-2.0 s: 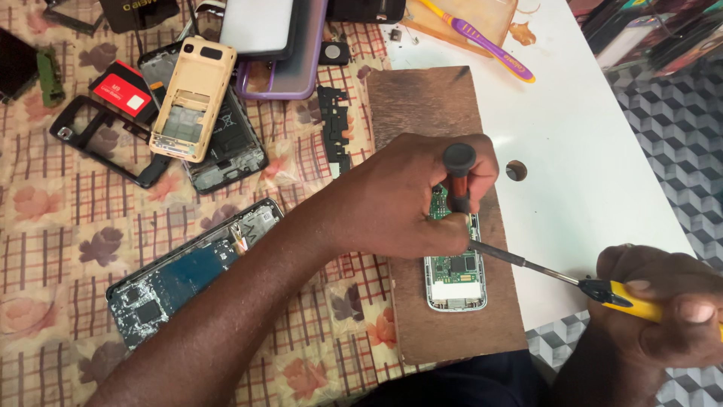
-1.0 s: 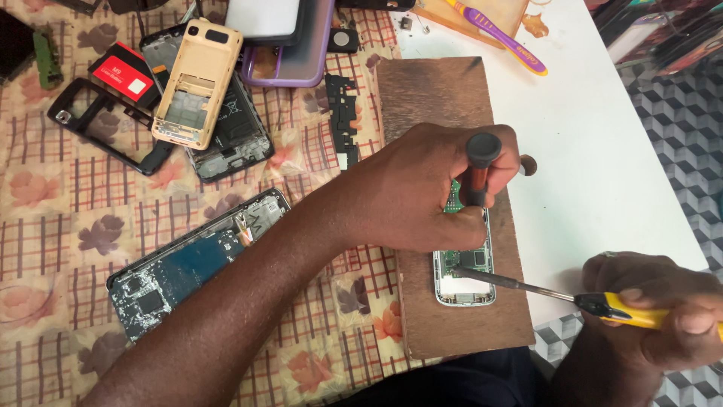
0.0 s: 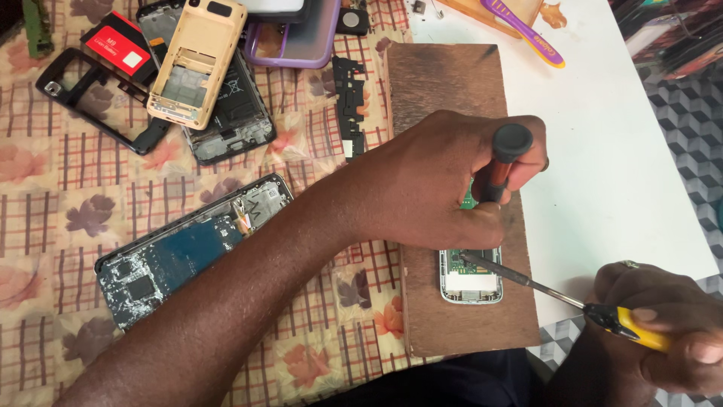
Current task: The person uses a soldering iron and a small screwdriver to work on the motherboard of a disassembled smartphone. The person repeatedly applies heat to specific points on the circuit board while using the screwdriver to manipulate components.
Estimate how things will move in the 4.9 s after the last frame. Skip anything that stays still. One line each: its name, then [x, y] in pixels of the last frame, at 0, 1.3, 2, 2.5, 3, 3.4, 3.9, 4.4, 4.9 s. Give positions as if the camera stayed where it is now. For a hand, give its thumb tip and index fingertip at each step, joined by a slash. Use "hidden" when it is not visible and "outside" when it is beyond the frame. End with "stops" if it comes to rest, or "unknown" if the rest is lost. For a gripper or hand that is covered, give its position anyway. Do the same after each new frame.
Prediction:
orange and black screwdriver: [499, 174] [496, 176] [488, 162] [491, 200] [487, 202] [498, 201] [488, 191] [484, 190] [471, 181]
left hand: [495, 227]/[503, 189] [494, 223]/[509, 185] [487, 214]/[494, 183] [476, 252]/[481, 223] [468, 255]/[482, 229] [477, 251]/[497, 226] [480, 238]/[492, 216] [478, 235]/[492, 216] [466, 228]/[487, 211]

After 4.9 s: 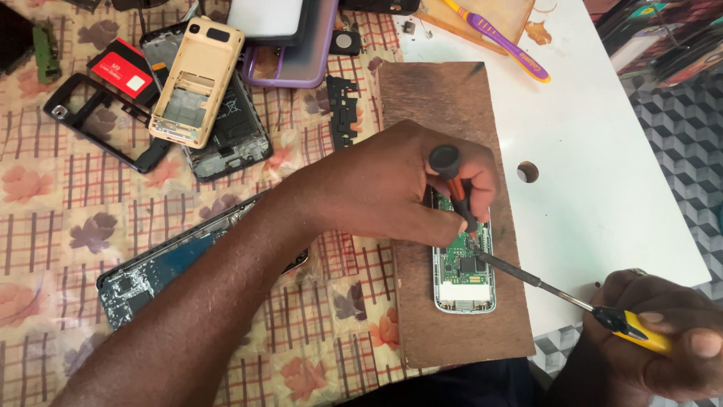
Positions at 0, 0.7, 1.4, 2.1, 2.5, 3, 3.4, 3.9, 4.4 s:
yellow soldering iron: [610, 318] [615, 312] [618, 329] [618, 335] [616, 335] [615, 334] [618, 336] [617, 332] [611, 314]
orange and black screwdriver: [456, 189] [454, 181] [444, 173] [410, 116] [414, 124] [416, 130] [418, 127] [425, 133] [441, 155]
left hand: [453, 233]/[473, 217] [457, 224]/[478, 205] [454, 218]/[466, 203] [429, 157]/[433, 137] [429, 161]/[435, 142] [438, 167]/[439, 148] [439, 166]/[441, 146] [445, 171]/[447, 151] [455, 199]/[460, 178]
right hand: [703, 344]/[650, 322] [714, 346]/[663, 317] outside/[663, 330] [683, 370]/[655, 336] [668, 356]/[657, 335] [690, 357]/[662, 329] [655, 364]/[657, 337] [701, 370]/[667, 334] [655, 348]/[659, 318]

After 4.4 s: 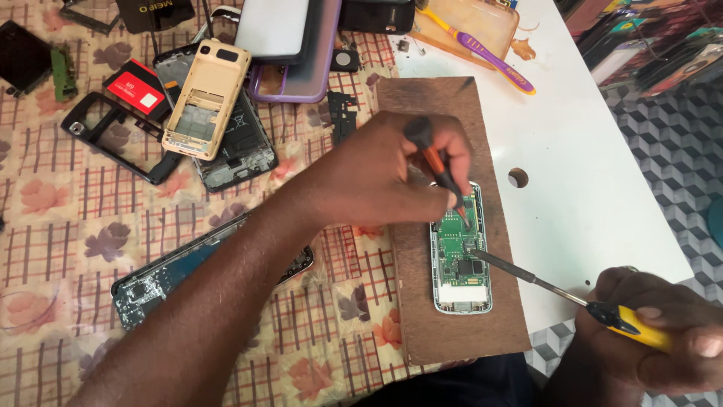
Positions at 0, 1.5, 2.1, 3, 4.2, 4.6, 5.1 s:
yellow soldering iron: [603, 313] [595, 310] [605, 320] [598, 317] [587, 319] [589, 321] [592, 324]
orange and black screwdriver: [436, 163] [455, 185] [449, 192] [451, 196] stops
left hand: [450, 204]/[455, 184] [458, 228]/[469, 209] [447, 239]/[461, 220] [446, 240]/[466, 224] stops
right hand: [646, 345]/[649, 316] [671, 321]/[644, 303] [706, 351]/[656, 323] [588, 304]/[656, 314] [684, 337]/[629, 318] [686, 339]/[632, 317] [692, 344]/[637, 324]

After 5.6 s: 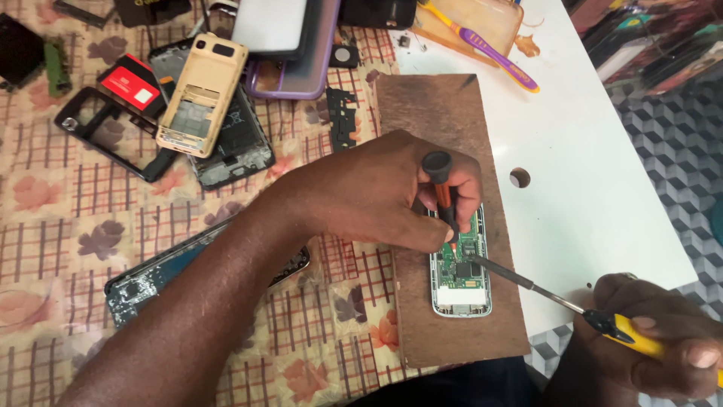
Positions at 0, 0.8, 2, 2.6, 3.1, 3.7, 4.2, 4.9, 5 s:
left hand: [442, 243]/[456, 227] [452, 225]/[463, 205] [452, 231]/[461, 209] [448, 227]/[458, 208] [448, 231]/[458, 212] [448, 240]/[462, 221] [449, 238]/[459, 221] [448, 234]/[461, 216] [450, 233]/[462, 216]
right hand: [619, 334]/[646, 318] [689, 334]/[642, 320] [594, 312]/[656, 326] [672, 335]/[630, 316] [652, 322]/[618, 306] [666, 331]/[643, 315] [583, 303]/[645, 325] [617, 316]/[641, 315] [600, 314]/[644, 318]

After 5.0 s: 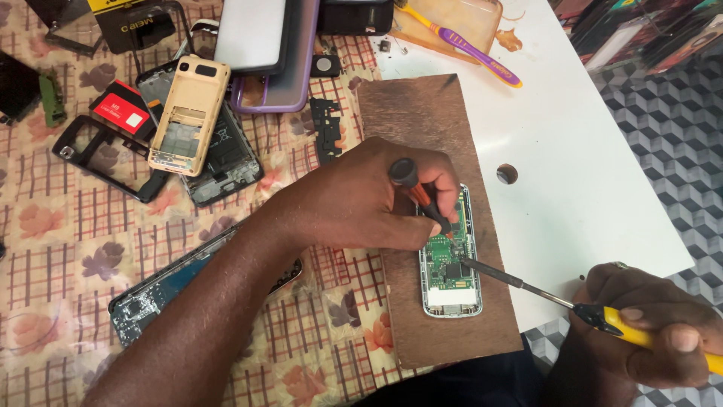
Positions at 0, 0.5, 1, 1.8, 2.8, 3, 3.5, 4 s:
yellow soldering iron: [589, 314] [590, 313] [586, 309] [582, 311] [583, 317] [575, 316] [575, 319] [570, 298]
orange and black screwdriver: [423, 197] [421, 197] [420, 195] [420, 196] [416, 190] [415, 188] [401, 172] [404, 174]
left hand: [432, 234]/[445, 215] [428, 235]/[443, 215] [428, 234]/[441, 215] [427, 232]/[441, 216] [423, 230]/[439, 209] [425, 227]/[439, 208] [409, 213]/[418, 191] [415, 213]/[424, 191]
right hand: [596, 305]/[640, 308] [579, 299]/[641, 299] [681, 327]/[631, 312] [671, 326]/[621, 315] [680, 337]/[626, 318] [669, 335]/[615, 317] [662, 334]/[613, 321] [629, 328]/[623, 301]

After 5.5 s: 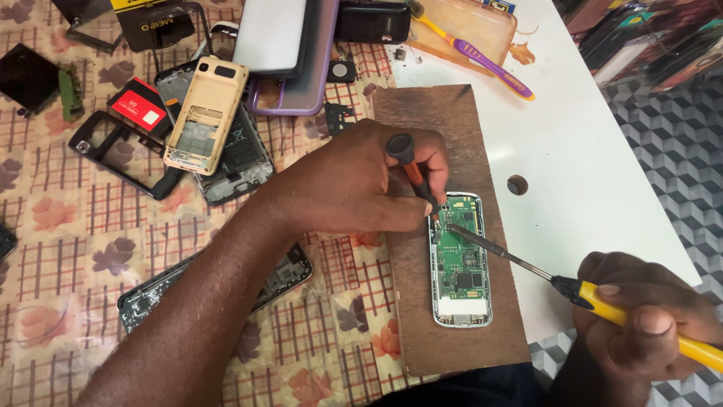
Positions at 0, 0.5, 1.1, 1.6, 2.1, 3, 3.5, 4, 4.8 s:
yellow soldering iron: [567, 287] [562, 285] [560, 285] [561, 291] [555, 290] [559, 293] [569, 302] [568, 301] [575, 306]
right hand: [649, 307]/[617, 295] [645, 298]/[607, 289] [641, 303]/[607, 291] [651, 316]/[606, 296] [639, 311]/[602, 296] [641, 310]/[603, 296] [660, 325]/[610, 307] [653, 317]/[611, 304] [666, 318]/[619, 306]

